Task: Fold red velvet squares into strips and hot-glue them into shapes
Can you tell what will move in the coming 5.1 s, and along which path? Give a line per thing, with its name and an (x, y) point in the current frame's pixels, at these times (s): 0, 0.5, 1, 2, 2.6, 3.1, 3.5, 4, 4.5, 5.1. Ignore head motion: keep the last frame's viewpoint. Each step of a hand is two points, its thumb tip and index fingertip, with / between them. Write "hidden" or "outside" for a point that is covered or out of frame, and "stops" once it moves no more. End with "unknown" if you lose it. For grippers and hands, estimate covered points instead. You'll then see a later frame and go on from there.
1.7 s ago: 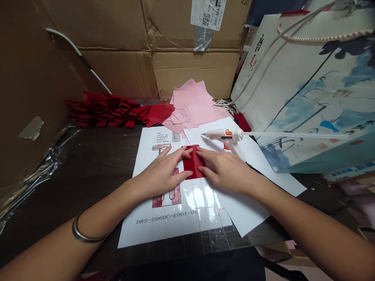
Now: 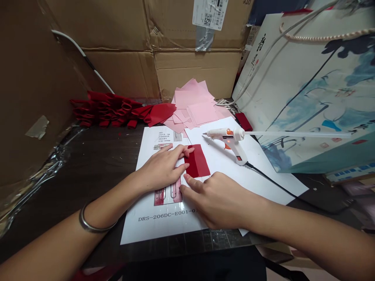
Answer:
left hand: (187, 164)/(189, 159) (188, 172)/(193, 158) (179, 168)/(182, 166) (183, 156)/(189, 144) (186, 160)/(190, 160) (194, 167)/(195, 157) (197, 169)/(196, 156) (194, 166)/(198, 154) stops
right hand: (201, 205)/(190, 194) (198, 180)/(186, 176) (198, 182)/(184, 176) (200, 181)/(186, 178) (200, 185)/(187, 177) (227, 179)/(233, 174) (222, 145)/(227, 147) (228, 143)/(230, 151) (224, 143)/(226, 149) (219, 142)/(218, 141)

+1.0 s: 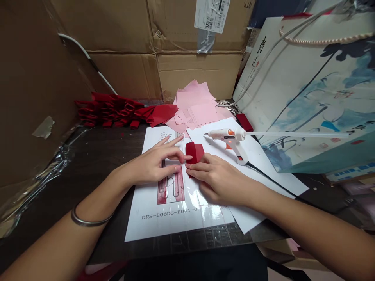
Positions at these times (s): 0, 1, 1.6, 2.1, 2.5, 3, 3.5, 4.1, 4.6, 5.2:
left hand: (181, 168)/(184, 165) (185, 155)/(191, 144) (188, 159)/(192, 160) (196, 167)/(196, 157) (199, 169)/(197, 156) (196, 165)/(199, 154) stops
right hand: (200, 180)/(186, 175) (202, 180)/(188, 177) (202, 184)/(189, 176) (229, 178)/(235, 173) (223, 144)/(228, 147) (229, 143)/(231, 151) (226, 143)/(227, 149) (221, 142)/(220, 141) (220, 142)/(220, 141) (221, 143)/(223, 146)

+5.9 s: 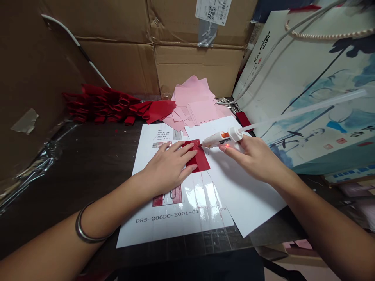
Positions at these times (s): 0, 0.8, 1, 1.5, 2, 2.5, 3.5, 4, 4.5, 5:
white hot glue gun: (226, 138) (231, 139) (239, 139) (241, 149) (241, 150) (241, 150) (239, 148) (237, 147) (238, 142) (230, 142)
right hand: (221, 145)/(227, 150) (225, 147)/(235, 155) (231, 148)/(242, 156) (236, 158)/(242, 162) unknown

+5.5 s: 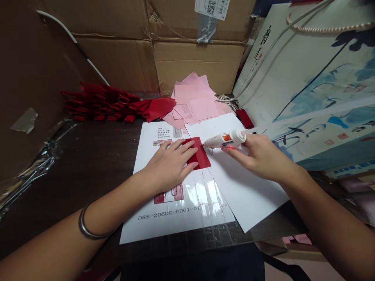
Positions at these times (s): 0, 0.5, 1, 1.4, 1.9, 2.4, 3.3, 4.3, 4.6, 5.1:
white hot glue gun: (228, 140) (225, 148) (224, 141) (216, 127) (215, 132) (216, 133) (224, 124) (230, 123) stops
right hand: (226, 149)/(226, 150) (224, 153)/(223, 155) (223, 149)/(229, 151) (215, 133)/(231, 141) (213, 140)/(236, 141) (216, 144)/(235, 145) (219, 133)/(230, 141) (222, 147)/(226, 155) (206, 136)/(207, 151) (208, 146)/(199, 147)

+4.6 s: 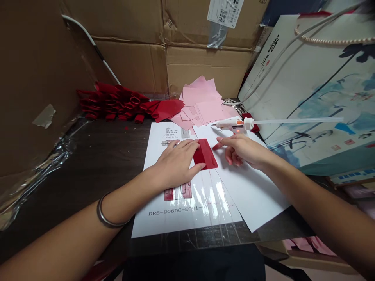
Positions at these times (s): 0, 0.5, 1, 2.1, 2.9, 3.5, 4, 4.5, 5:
left hand: (204, 164)/(201, 149) (205, 164)/(202, 148) (201, 161)/(202, 149) (199, 164)/(195, 154) (195, 161)/(194, 152) (194, 161)/(194, 151) (192, 156)/(197, 147) (192, 156)/(200, 147) (193, 158)/(198, 149)
right hand: (214, 137)/(214, 151) (216, 146)/(207, 147) (212, 153)/(202, 146) (208, 158)/(198, 147) (205, 164)/(195, 148) (204, 165)/(195, 148) (203, 165)/(195, 154) (206, 167)/(197, 161) (206, 179)/(197, 168)

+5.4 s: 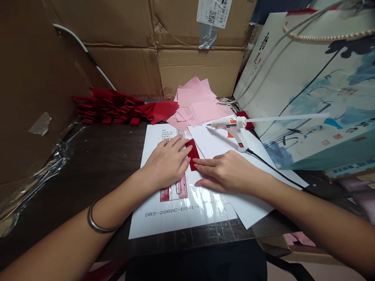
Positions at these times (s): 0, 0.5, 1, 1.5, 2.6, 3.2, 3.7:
red velvet square: (193, 155) (193, 155) (195, 155) (198, 158) (202, 153) (205, 159) (207, 162)
left hand: (190, 158)/(193, 148) (190, 156)/(190, 143) (193, 149)/(189, 138) (197, 151)/(192, 141) (200, 162)/(198, 142) (201, 163)/(208, 162) (205, 168)/(213, 167)
right hand: (199, 184)/(195, 171) (200, 183)/(197, 176) (203, 152)/(203, 145) (200, 163)/(195, 163) (208, 153)/(201, 150) (209, 165)/(204, 155) (212, 168)/(210, 167)

